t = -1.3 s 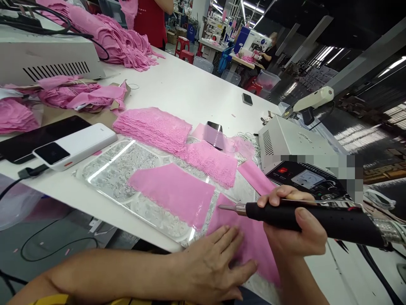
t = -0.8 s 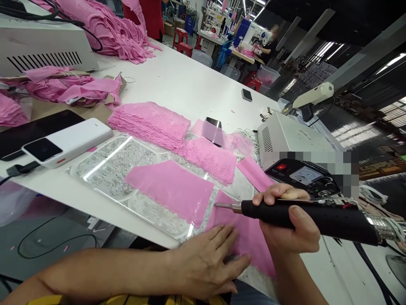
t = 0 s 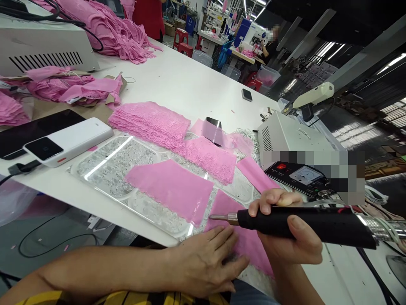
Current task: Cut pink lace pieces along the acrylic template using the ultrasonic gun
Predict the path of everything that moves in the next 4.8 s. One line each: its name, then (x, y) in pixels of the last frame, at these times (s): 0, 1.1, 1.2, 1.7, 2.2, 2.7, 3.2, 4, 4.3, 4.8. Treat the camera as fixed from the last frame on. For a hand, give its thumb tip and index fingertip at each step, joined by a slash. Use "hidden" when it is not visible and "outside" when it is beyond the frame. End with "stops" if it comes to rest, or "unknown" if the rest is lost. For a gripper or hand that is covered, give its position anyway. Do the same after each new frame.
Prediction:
black ultrasonic gun: (304, 225) (395, 266) (401, 269) (400, 268) (397, 262) outside (358, 234) (340, 223) (367, 236) (381, 243)
left hand: (240, 290)/(245, 257) (223, 224)/(234, 208) (222, 224)/(233, 208) (221, 224)/(231, 207) (220, 222)/(230, 207) (227, 224)/(230, 207) stops
right hand: (292, 217)/(283, 206) (382, 251)/(372, 241) (382, 253)/(374, 242) (384, 252)/(376, 241) (379, 248)/(375, 237) (387, 250)/(378, 235) (340, 221)/(334, 210) (322, 209)/(315, 206) (348, 223)/(342, 214) (358, 229)/(351, 220)

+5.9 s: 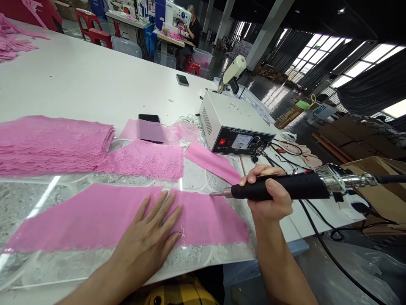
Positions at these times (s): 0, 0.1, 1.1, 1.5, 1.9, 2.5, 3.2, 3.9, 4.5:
black ultrasonic gun: (280, 188) (280, 188) (303, 195) (319, 209) (301, 210) (318, 212) (311, 211) (335, 222) (332, 220)
left hand: (178, 229)/(184, 207) (179, 229)/(184, 207) (178, 229)/(185, 207) (200, 243)/(207, 222) (234, 246)/(233, 216) (231, 241)/(232, 216) (232, 242)/(232, 216) (224, 240)/(233, 215) (224, 237)/(234, 215)
right hand: (268, 183)/(264, 178) (269, 183)/(265, 178) (288, 188)/(285, 183) (303, 203)/(300, 194) (304, 212)/(306, 206) (300, 204)/(300, 194) (294, 203)/(294, 194) (316, 214)/(313, 205) (311, 210)/(311, 204)

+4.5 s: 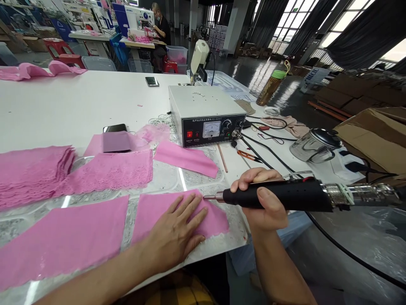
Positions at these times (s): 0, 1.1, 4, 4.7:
black ultrasonic gun: (279, 197) (328, 213) (253, 235) (253, 235)
pink lined lace panel: (63, 239) (63, 239) (13, 277) (80, 248)
pink lined lace panel: (176, 215) (176, 215) (72, 258) (56, 258)
left hand: (200, 235)/(208, 209) (202, 233)/(209, 209) outside outside
right hand: (260, 190)/(259, 184) (305, 205)/(298, 197) unknown

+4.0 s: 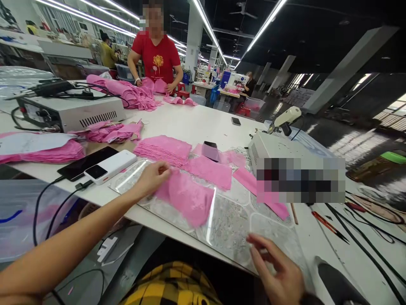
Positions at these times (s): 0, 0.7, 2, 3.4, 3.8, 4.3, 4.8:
pink lined lace panel: (173, 190) (182, 198) (185, 188) hidden hidden hidden hidden
pink lined lace panel: (189, 199) (183, 195) (186, 187) hidden hidden hidden hidden
pink lace piece: hidden hidden hidden (204, 165) (203, 165) (180, 186) (181, 188)
left hand: (172, 170)/(170, 173) (158, 181)/(158, 183) (155, 171)/(154, 175) (193, 167)/(190, 167) (193, 160)/(192, 159) (158, 177)/(156, 184) (178, 172)/(183, 172)

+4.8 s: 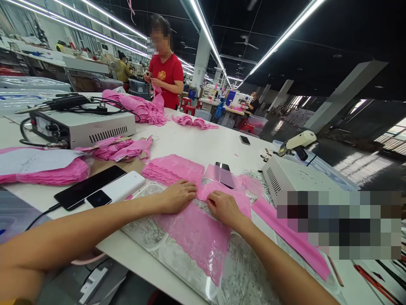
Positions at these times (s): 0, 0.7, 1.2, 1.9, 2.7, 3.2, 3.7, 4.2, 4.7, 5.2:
pink lace piece: (223, 198) (222, 195) (223, 197) (238, 194) (296, 282) outside outside (306, 300) stops
plain pink fabric piece: hidden hidden hidden hidden hidden hidden (296, 229) (296, 229) (292, 225) (304, 234)
left hand: (192, 200)/(196, 201) (201, 190)/(201, 190) (208, 200)/(211, 188) (240, 202)/(230, 194) (254, 279)/(254, 281) (274, 293)/(280, 289) (265, 302)/(276, 275) (263, 217)/(264, 210) (264, 216)/(264, 209) (281, 229)/(278, 220)
right hand: (210, 200)/(209, 205) (216, 197)/(223, 206) (218, 194)/(222, 203) (243, 181)/(238, 181) outside outside outside (329, 272)/(320, 261) (319, 257)/(309, 257) (323, 255)/(315, 261)

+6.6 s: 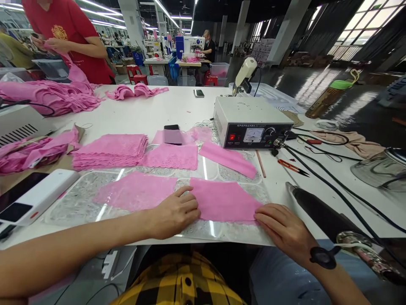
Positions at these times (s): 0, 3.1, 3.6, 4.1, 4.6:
sheer pink fabric piece: hidden (73, 196) (145, 180) (163, 188) (167, 185)
left hand: (197, 213)/(197, 217) (66, 171)/(68, 176) (147, 176)/(144, 177) (150, 186)/(163, 178) (142, 175)/(151, 186)

